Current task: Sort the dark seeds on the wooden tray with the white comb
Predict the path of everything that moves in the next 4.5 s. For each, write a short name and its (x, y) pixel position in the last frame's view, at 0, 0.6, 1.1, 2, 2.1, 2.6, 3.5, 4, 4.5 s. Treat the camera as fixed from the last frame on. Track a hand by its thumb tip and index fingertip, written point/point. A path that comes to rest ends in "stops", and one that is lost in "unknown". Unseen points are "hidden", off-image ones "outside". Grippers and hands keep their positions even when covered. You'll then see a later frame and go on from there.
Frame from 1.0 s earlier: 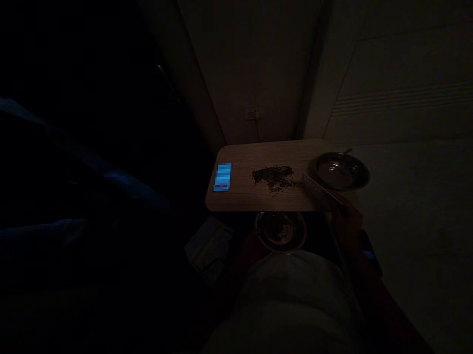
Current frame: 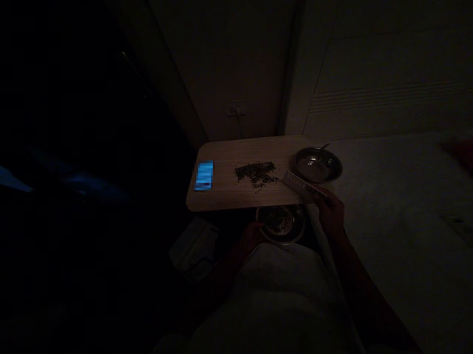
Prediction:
white comb: (301, 187) (296, 187) (296, 187) (295, 186) (295, 186) (292, 188) stops
right hand: (316, 195)/(312, 187) (311, 193)/(307, 185) (311, 193)/(307, 186) (309, 193)/(307, 187) (309, 193)/(306, 186) (307, 193)/(303, 186) stops

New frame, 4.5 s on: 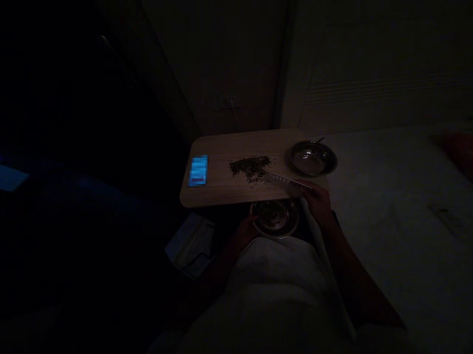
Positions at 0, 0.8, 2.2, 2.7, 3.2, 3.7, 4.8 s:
white comb: (286, 184) (286, 195) (277, 185) (276, 186) (277, 193) (293, 178) (293, 182)
left hand: (258, 217)/(262, 214) (253, 219)/(258, 214) (249, 220)/(252, 215) stops
right hand: (300, 189)/(296, 182) (301, 196)/(299, 191) (289, 185)/(286, 181) (291, 187)/(287, 183) (292, 193)/(289, 190) (309, 186)/(306, 179) (306, 192)/(298, 182)

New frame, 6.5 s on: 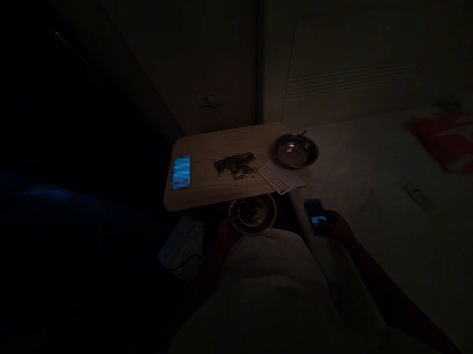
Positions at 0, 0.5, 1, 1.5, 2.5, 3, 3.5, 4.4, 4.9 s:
black smartphone: (317, 217) (320, 214) (324, 210) (323, 203) (328, 210) (327, 213) (323, 212) (320, 215) (320, 215)

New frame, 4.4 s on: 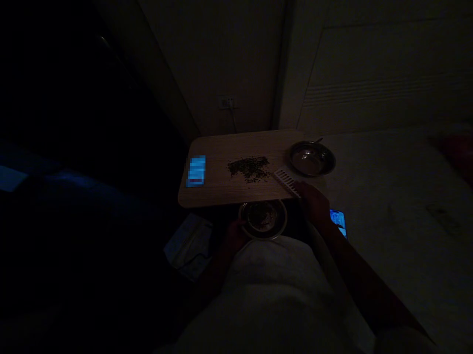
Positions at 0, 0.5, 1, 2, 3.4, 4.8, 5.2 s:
white comb: (290, 182) (288, 181) (288, 182) (283, 186) (282, 188) (277, 188) (272, 190)
right hand: (303, 197)/(295, 184) (304, 190)/(300, 182) (310, 191)/(306, 185) (301, 192)/(297, 187) (299, 191)/(295, 188) (294, 191)/(290, 188) (292, 192)/(288, 189)

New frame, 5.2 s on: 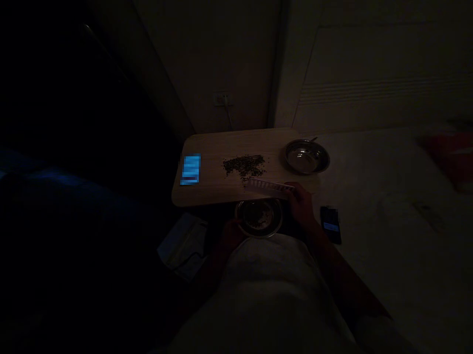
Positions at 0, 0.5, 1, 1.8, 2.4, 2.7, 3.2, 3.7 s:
white comb: (268, 188) (269, 185) (273, 181) (261, 183) (259, 191) (269, 192) (278, 170) (269, 171)
right hand: (287, 190)/(283, 187) (287, 188)/(284, 186) (289, 183)/(287, 180) (278, 186)/(273, 182) (275, 193)/(266, 190) (286, 191)/(282, 190) (293, 176)/(291, 170) (283, 175)/(278, 170)

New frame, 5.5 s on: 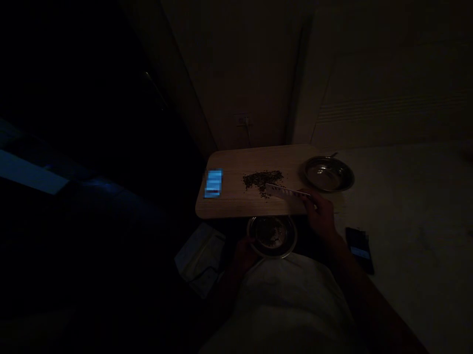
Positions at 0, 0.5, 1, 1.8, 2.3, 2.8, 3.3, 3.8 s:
white comb: (290, 197) (287, 195) (287, 195) (286, 201) (263, 206) (283, 200) (290, 196) (292, 197)
right hand: (304, 197)/(298, 193) (302, 198)/(296, 194) (304, 200)/(298, 195) (305, 204)/(299, 199) (279, 207)/(271, 204) (300, 203)/(297, 199) (308, 201)/(303, 196) (308, 202)/(303, 197)

